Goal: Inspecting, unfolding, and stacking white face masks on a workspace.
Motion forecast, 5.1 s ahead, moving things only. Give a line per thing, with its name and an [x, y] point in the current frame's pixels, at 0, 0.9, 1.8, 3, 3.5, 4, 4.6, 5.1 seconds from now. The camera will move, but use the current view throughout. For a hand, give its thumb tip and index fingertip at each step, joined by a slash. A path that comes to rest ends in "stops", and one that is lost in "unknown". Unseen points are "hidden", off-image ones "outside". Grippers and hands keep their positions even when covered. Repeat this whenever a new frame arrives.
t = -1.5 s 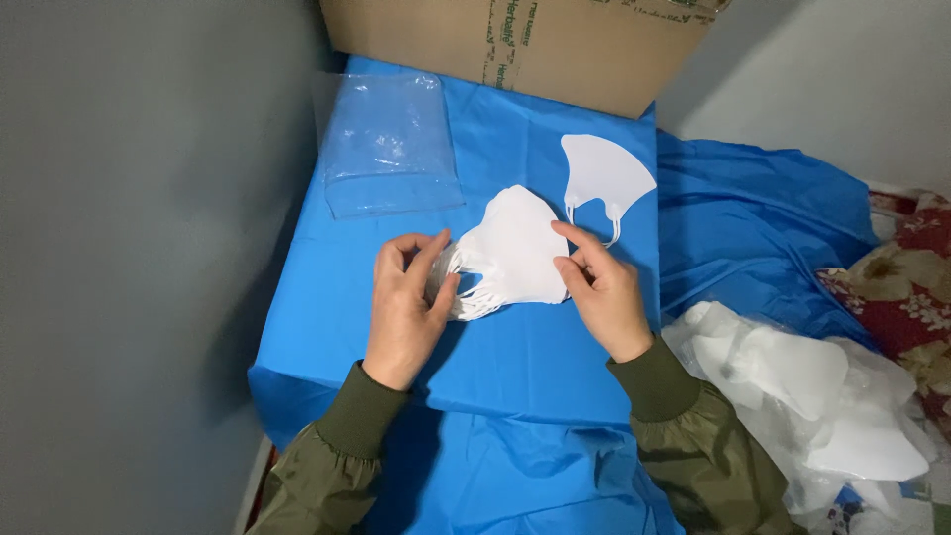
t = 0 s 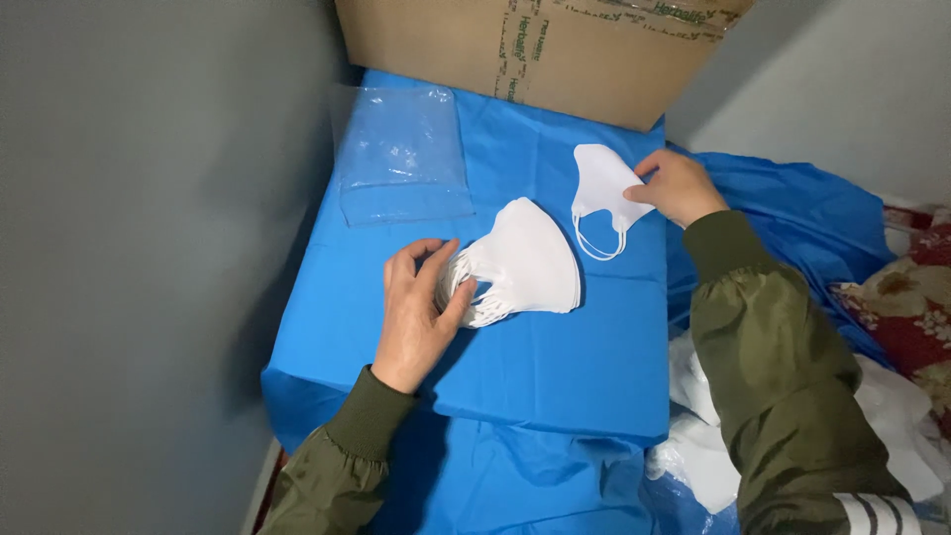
stack of white face masks: [523, 265] [523, 265] [526, 274] [493, 264] [515, 255] [526, 261] [515, 279] [532, 263]
single white face mask: [609, 186] [543, 238] [527, 256] hidden hidden hidden hidden hidden
left hand: [470, 282]/[456, 245] [477, 262]/[468, 216] [479, 280]/[451, 237] [471, 311]/[450, 251] [524, 274]/[477, 246] [517, 295]/[495, 256] [494, 309]/[505, 275] [517, 295]/[524, 268]
right hand: [625, 197]/[637, 175] [583, 251]/[569, 224] [561, 260]/[575, 230] [554, 269]/[558, 234] [548, 282]/[566, 236] [550, 291]/[576, 228] [540, 330]/[553, 272] [544, 319]/[562, 269]

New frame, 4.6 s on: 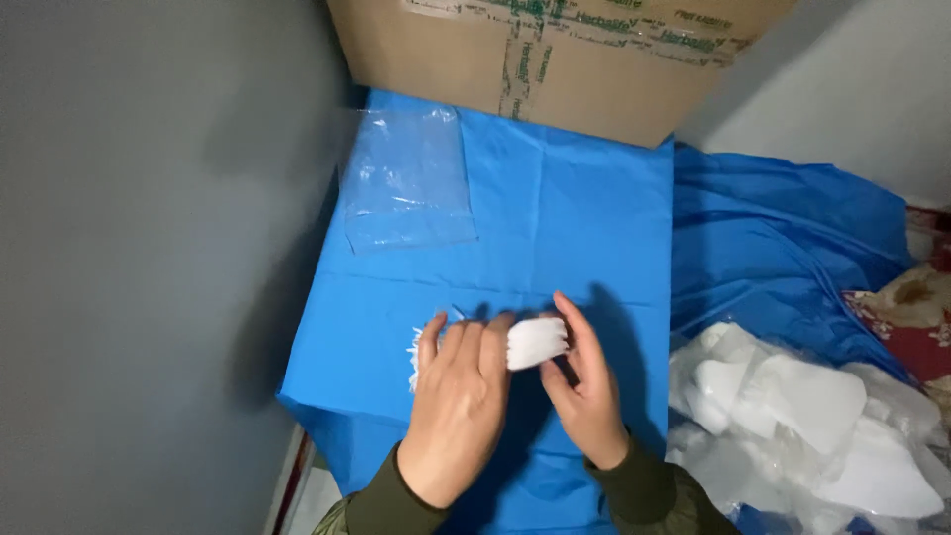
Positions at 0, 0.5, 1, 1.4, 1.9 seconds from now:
left hand: [500, 352]/[511, 317] [522, 343]/[529, 316] [500, 341]/[516, 326] [524, 351]/[503, 308] [517, 348]/[514, 318]
right hand: [546, 360]/[559, 302] [550, 354]/[569, 303] [556, 358]/[569, 305] [528, 363]/[552, 298] [526, 359]/[551, 300]

